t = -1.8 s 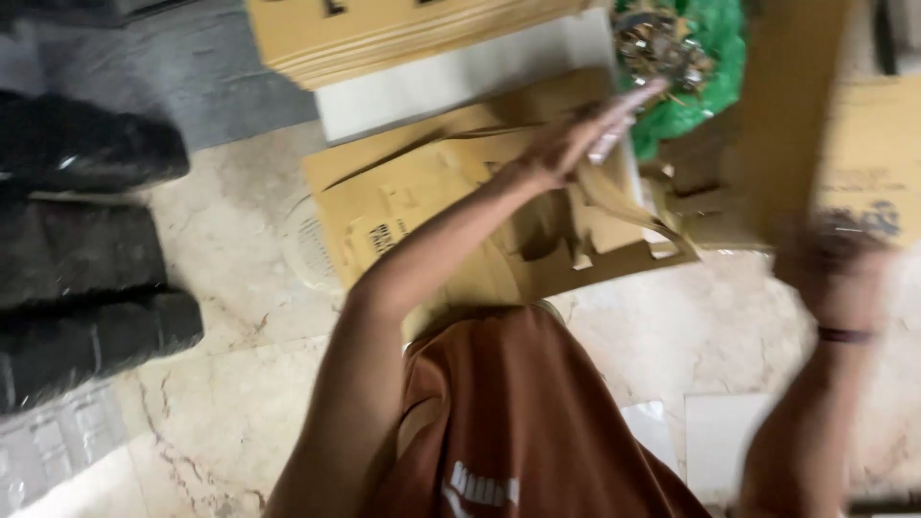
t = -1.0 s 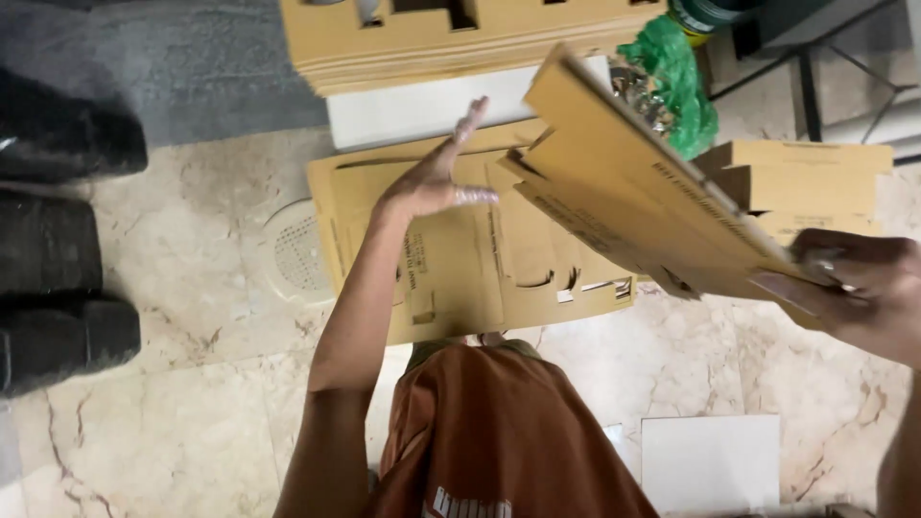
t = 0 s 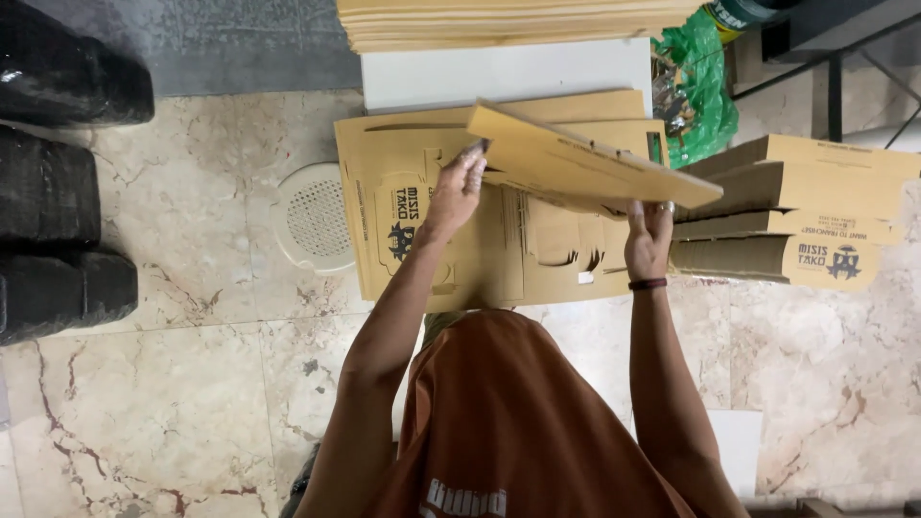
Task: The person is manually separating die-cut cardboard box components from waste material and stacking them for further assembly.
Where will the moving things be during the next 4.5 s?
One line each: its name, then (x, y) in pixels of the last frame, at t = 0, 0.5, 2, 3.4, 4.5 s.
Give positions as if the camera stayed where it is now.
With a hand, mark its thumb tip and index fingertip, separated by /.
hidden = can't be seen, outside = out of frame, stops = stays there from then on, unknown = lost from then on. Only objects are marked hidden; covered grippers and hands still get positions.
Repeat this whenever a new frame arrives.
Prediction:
bunch of printed cardboard box blanks: (590, 161) (638, 189) outside (799, 199) (796, 208)
thin cardboard scrap strip: hidden (492, 154) (818, 18) hidden hidden
left hand: (482, 166)/(486, 146) (497, 162)/(507, 148) (814, 84)/(762, 78) (767, 243)/(750, 202) (671, 258)/(661, 263)
right hand: (628, 189)/(638, 192) (701, 204)/(720, 227) outside (856, 246)/(874, 211) (884, 248)/(904, 266)

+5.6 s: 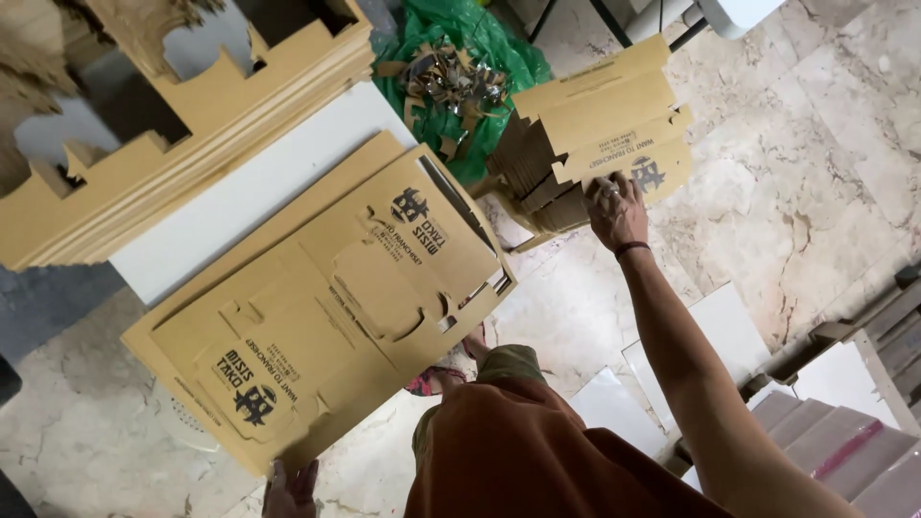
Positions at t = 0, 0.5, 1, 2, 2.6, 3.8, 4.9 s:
left hand: (274, 456)/(280, 452) (282, 475)/(284, 468) (276, 471)/(275, 459) (254, 459)/(234, 455) (300, 383)/(237, 382) (311, 382)/(348, 368) (292, 418)/(321, 366)
right hand: (586, 201)/(595, 177) (595, 202)/(607, 175) (484, 299)/(468, 324) (445, 317)/(443, 322) (366, 353)/(384, 375) (360, 375)/(376, 388) (355, 396)/(345, 413)

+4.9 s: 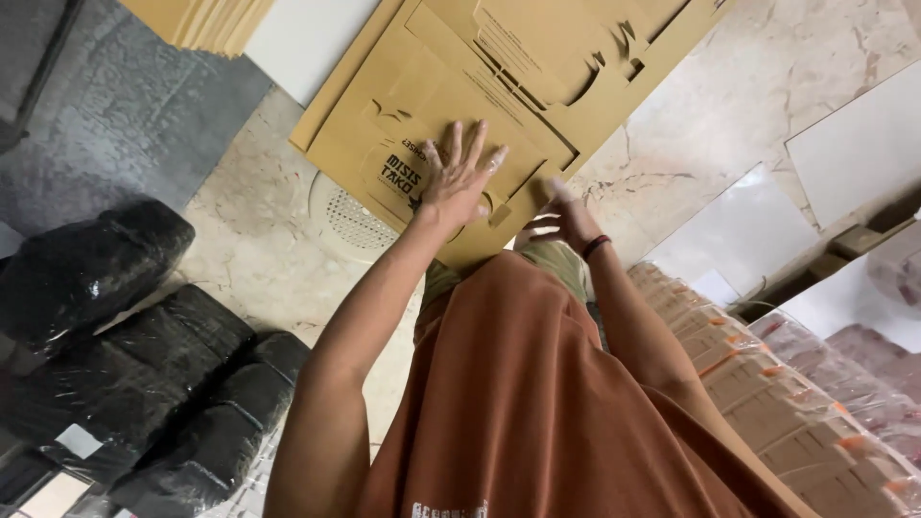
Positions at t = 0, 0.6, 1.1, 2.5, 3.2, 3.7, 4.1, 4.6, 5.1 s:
bunch of die-cut cardboard sheet frames: (511, 86) (508, 93) (513, 95) (519, 83) (530, 75) (531, 80) (523, 76) stops
left hand: (482, 207)/(505, 146) (500, 212)/(505, 159) (510, 207)/(522, 147) (500, 91)/(527, 79) (547, 88)/(543, 90) (550, 87)/(567, 91) (528, 81)/(536, 83) (502, 75)/(515, 65) (491, 61)/(523, 56)
right hand: (549, 175)/(531, 200) (526, 165)/(532, 198) (516, 183)/(510, 218) (539, 179)/(529, 198) (541, 176)/(527, 195) (542, 176)/(527, 194) (537, 175)/(527, 197) (554, 180)/(547, 196) outside

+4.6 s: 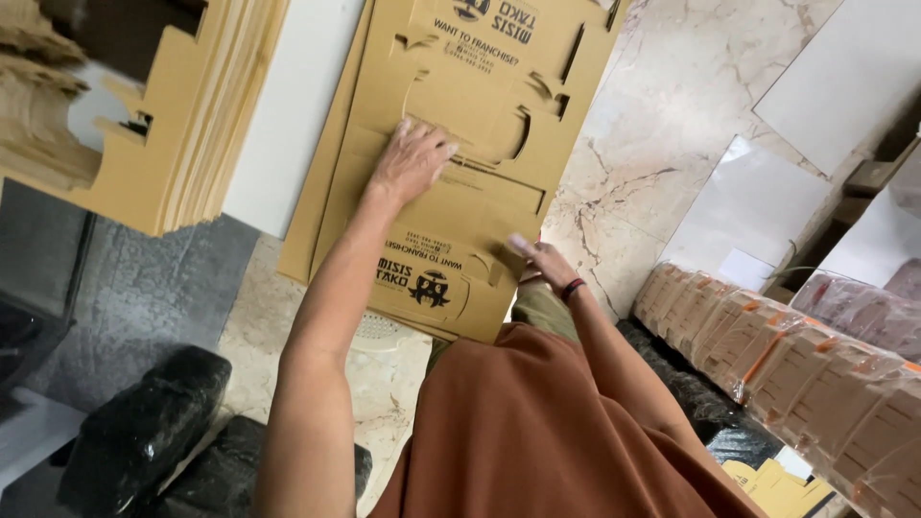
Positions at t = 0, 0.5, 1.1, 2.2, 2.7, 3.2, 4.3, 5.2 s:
bunch of die-cut cardboard sheet frames: (460, 158) (458, 157) (458, 151) (459, 155) (458, 151) (451, 168) (440, 170) (450, 162)
left hand: (443, 163)/(452, 152) (430, 156)/(456, 143) (427, 156)/(455, 145) (431, 156)/(454, 144) (345, 270)/(300, 265) (391, 324)/(367, 312) (473, 266)/(490, 211) (456, 249)/(486, 216)
right hand: (523, 236)/(523, 250) (619, 5)/outside (616, 4)/outside outside outside unknown

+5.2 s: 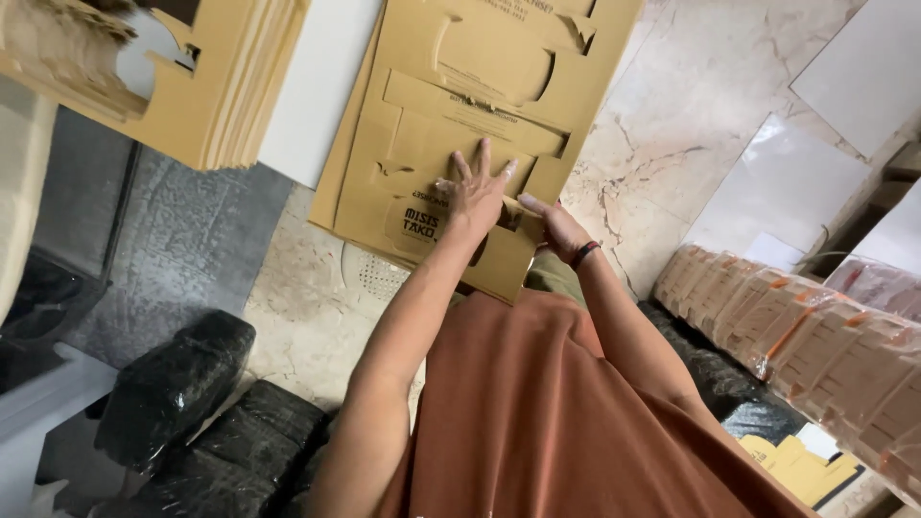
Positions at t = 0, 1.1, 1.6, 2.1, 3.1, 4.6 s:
bunch of die-cut cardboard sheet frames: (482, 104) (479, 106) (500, 99) (485, 100) (482, 89) (481, 20)
left hand: (485, 196)/(515, 164) (530, 241)/(471, 186) (532, 267)/(494, 215) (529, 268)/(498, 219) (451, 269)/(451, 275) (415, 255)/(408, 256)
right hand: (517, 195)/(522, 200) (514, 192)/(514, 198) (516, 194)/(515, 199) (570, 206)/(585, 220) outside outside

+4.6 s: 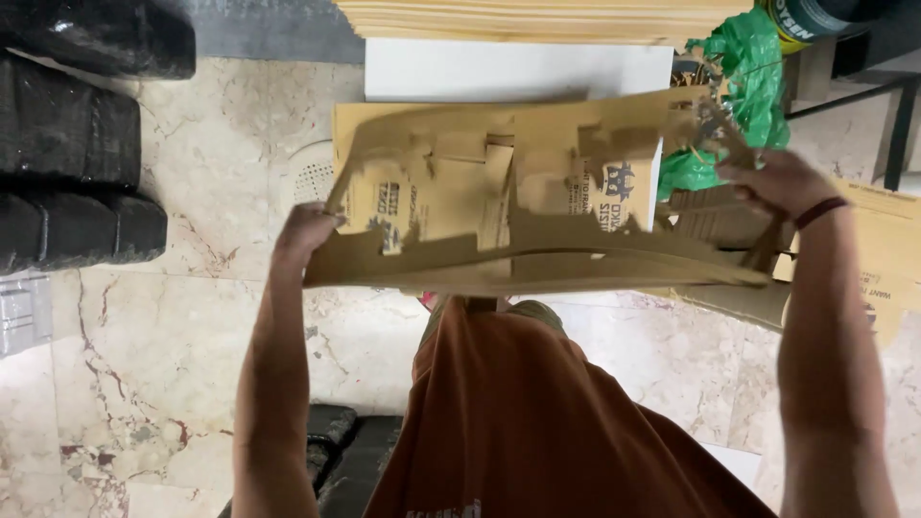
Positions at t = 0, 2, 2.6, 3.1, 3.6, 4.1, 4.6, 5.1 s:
bunch of die-cut cardboard sheet frames: (540, 194) (612, 200) (639, 203) (591, 183) (586, 107) outside outside outside
loose printed cardboard box blanks: (424, 194) (471, 140) (475, 167) stops
left hand: (343, 220)/(340, 215) (360, 146)/(349, 121) (441, 138)/(437, 112) (350, 147)/(349, 130) (303, 20)/(296, 8) outside outside (391, 26)/outside

